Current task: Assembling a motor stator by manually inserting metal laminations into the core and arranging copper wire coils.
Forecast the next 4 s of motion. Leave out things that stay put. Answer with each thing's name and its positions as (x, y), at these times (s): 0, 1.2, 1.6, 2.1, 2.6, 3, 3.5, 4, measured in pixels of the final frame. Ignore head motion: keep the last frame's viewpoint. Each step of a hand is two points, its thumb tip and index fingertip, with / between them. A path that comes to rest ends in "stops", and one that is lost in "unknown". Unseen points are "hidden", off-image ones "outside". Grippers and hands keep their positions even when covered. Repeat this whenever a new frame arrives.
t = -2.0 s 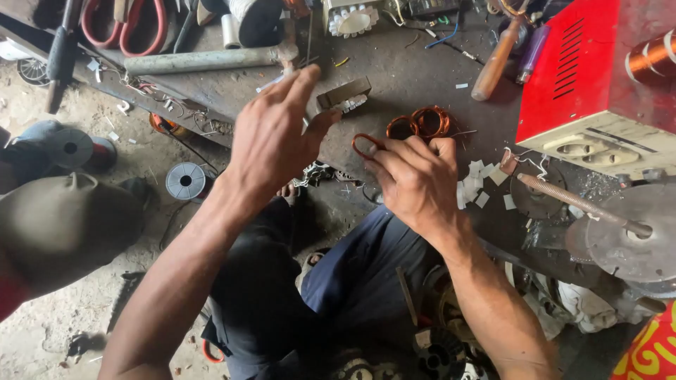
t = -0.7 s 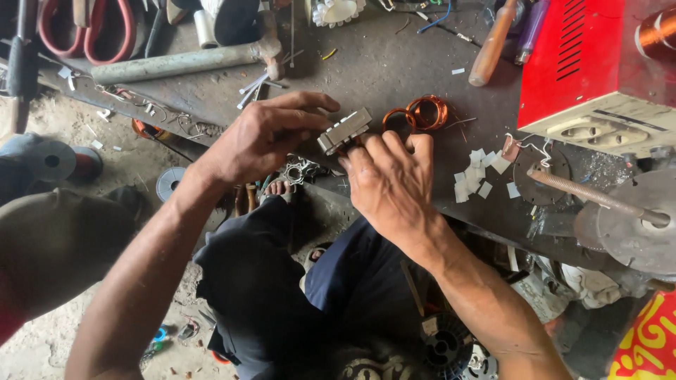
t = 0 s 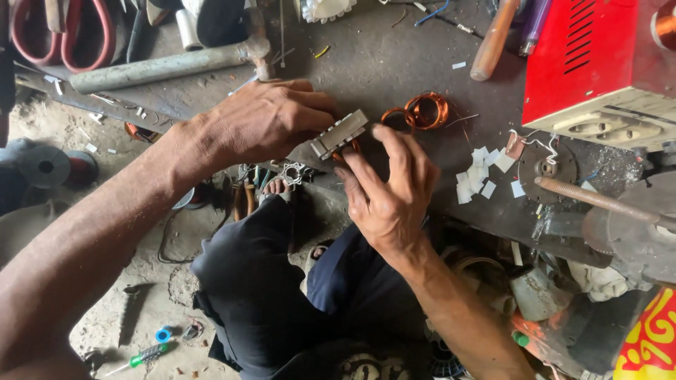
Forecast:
copper wire coil: (345, 150) (335, 132) (335, 132) (335, 131) (335, 131) (337, 141) hidden hidden
left hand: (328, 126)/(322, 134) (295, 164)/(322, 129) (299, 167)/(319, 130) (304, 131)/(313, 123) (307, 137)/(325, 129) (308, 138)/(322, 129) (294, 160)/(320, 133) (309, 136)/(314, 128)

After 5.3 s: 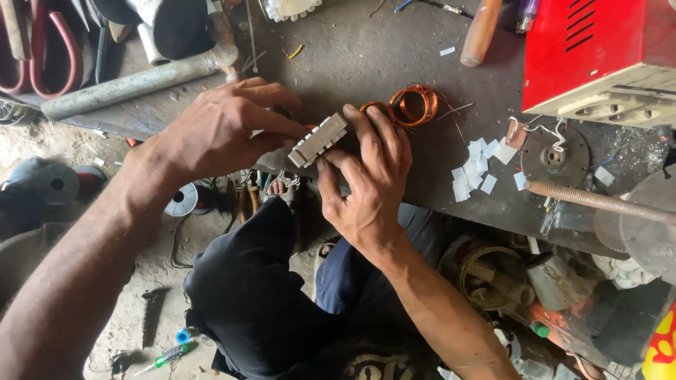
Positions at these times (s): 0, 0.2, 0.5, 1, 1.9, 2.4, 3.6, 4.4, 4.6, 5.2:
copper wire coil: (314, 132) (315, 131) (314, 131) (313, 131) (321, 143) (325, 149) stops
small white insulation paper piece: hidden hidden hidden hidden hidden hidden (401, 232) (396, 246) stops
left hand: (289, 142)/(307, 137) (292, 139)/(304, 134) (296, 139)/(303, 131) (302, 175)/(306, 139) (299, 169)/(297, 133) (249, 179)/(233, 144) (402, 241)/(400, 245) (407, 256)/(400, 236) (407, 265)/(403, 236) (407, 262)/(401, 243)
right hand: (321, 161)/(328, 157) (320, 159)/(324, 154) (320, 160)/(328, 157) (322, 162)/(328, 156) (319, 156)/(322, 158) (467, 207)/(486, 179) (409, 237)/(404, 231) (397, 244)/(392, 245) (395, 248)/(399, 243) (392, 244)/(395, 246)

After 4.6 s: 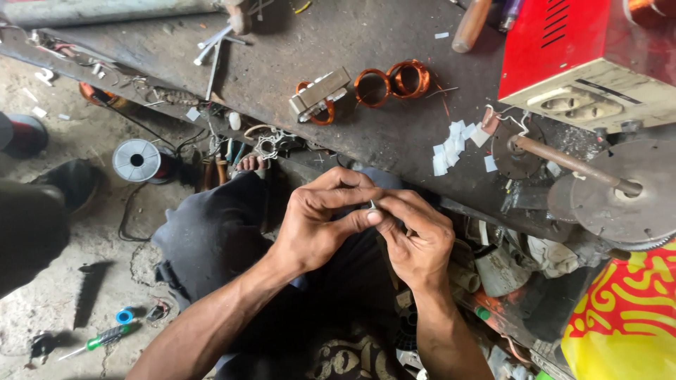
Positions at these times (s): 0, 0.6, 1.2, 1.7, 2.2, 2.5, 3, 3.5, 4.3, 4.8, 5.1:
laminated steel stator core: (320, 94) (320, 94) (309, 97) (310, 97) (308, 97) (309, 95) (311, 93) (309, 91) (307, 93) (309, 90) (304, 93)
small white insulation paper piece: (373, 205) (374, 208) (324, 142) (308, 127) (307, 126) (307, 123) (306, 119) (305, 120) (301, 118) (298, 116) (295, 114)
left hand: (385, 219)/(383, 193) (385, 218)/(381, 200) (287, 132)/(286, 107) (293, 120)/(297, 105) (294, 120)/(298, 108) (296, 117)/(299, 108) (293, 118)/(300, 104) (293, 118)/(298, 104) (289, 119)/(295, 106) (289, 118)/(293, 104) (289, 118)/(284, 63)
right hand: (372, 208)/(376, 204) (371, 203)/(373, 205) (335, 154)/(334, 145) (316, 136)/(312, 130) (318, 134)/(314, 129) (319, 131)/(313, 125) (315, 126)/(311, 121) (314, 131)/(310, 125) (317, 130)/(305, 122) (318, 130)/(303, 117) (317, 139)/(301, 118)

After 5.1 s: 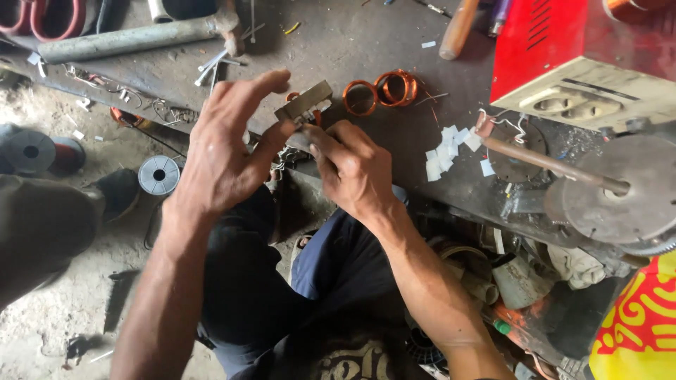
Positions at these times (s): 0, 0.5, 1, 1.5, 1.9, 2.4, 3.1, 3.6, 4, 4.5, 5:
laminated steel stator core: (304, 103) (316, 109) (316, 109) (316, 109) (301, 118) (301, 121) (305, 116) stops
copper wire coil: (305, 112) (311, 125) (311, 125) (311, 125) (299, 138) stops
thin flat metal tool: hidden (399, 291) (405, 281) (448, 243) (332, 186) (326, 184) (325, 189) (325, 185) (338, 183) stops
left hand: (290, 127)/(285, 75) (299, 134)/(285, 84) (314, 136)/(306, 102) (317, 206)/(305, 215) (298, 129)/(298, 108) (294, 130)/(294, 106) (297, 128)/(282, 81) (294, 127)/(289, 91) (296, 129)/(289, 69) stops
right hand: (321, 147)/(304, 127) (376, 213)/(373, 202) (395, 286)/(403, 282) (394, 215)/(390, 208) (329, 149)/(315, 138) (331, 145)/(317, 138) (331, 146)/(318, 138) (320, 155)/(323, 131) (342, 146)/(331, 134) (332, 143)/(325, 131) (334, 146)/(324, 133)

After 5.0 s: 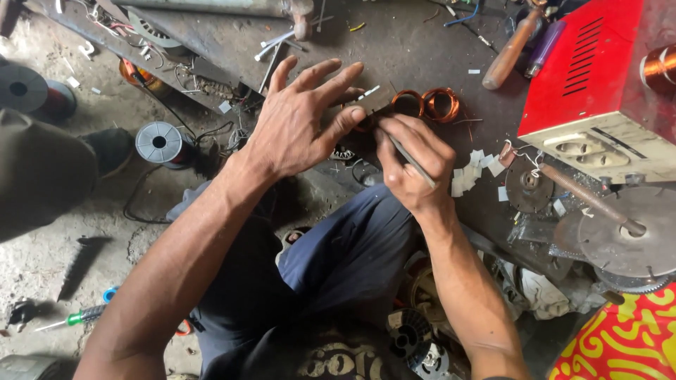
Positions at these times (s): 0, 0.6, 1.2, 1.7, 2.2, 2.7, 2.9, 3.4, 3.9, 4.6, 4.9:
thin flat metal tool: (408, 155) (413, 152) (415, 154) (415, 159) (409, 162) (391, 172) (410, 213) (378, 156) (372, 165) (363, 277) (367, 307)
left hand: (364, 113)/(356, 61) (364, 115)/(356, 62) (365, 120)/(361, 71) (366, 119)/(363, 72) (365, 123)/(378, 71) (361, 123)/(376, 69) (360, 122)/(378, 72) (360, 120)/(379, 70) (356, 117)/(374, 70) (362, 112)/(376, 64) (370, 110)/(374, 40)
right hand: (385, 133)/(382, 120) (388, 128)/(389, 115) (392, 130)/(392, 118) (394, 132)/(395, 118) (390, 139)/(388, 125) (377, 148)/(375, 137) (405, 165)/(395, 150) (367, 136)/(370, 126) (370, 132)/(372, 120) (362, 283)/(367, 274) (392, 269)/(388, 260)

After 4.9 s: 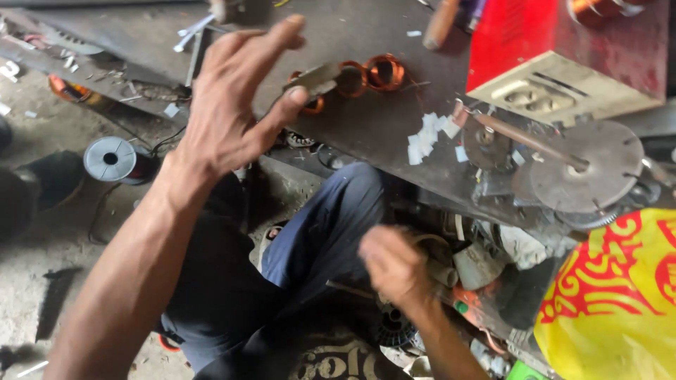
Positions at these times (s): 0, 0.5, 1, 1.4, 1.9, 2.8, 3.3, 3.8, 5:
laminated steel stator core: (314, 82) (319, 89) (319, 89) (319, 89) (319, 89) (319, 89) (319, 89) (324, 93) (333, 90)
copper wire coil: (308, 97) (314, 97) (314, 97) (314, 97) (314, 97) (314, 97) (314, 97) (322, 112) (329, 112)
small white insulation paper piece: hidden (418, 169) (418, 198) (389, 187) (374, 188) (376, 192) (369, 179) (337, 124) (320, 110)
left hand: (304, 94)/(294, 17) (398, 194)/(404, 185) (421, 209)/(418, 201) (385, 193)/(382, 199) (382, 206)/(377, 181) (382, 200)/(385, 185) (374, 189)/(369, 179) (291, 115)/(301, 95) (291, 110)/(305, 106)
right hand: (368, 251)/(363, 243) (417, 176)/(418, 175) (425, 208)/(435, 201) (386, 190)/(392, 185) (373, 193)/(376, 191) (374, 193)/(378, 192) (373, 177)/(366, 176) (345, 135)/(348, 125) (330, 122)/(324, 114)

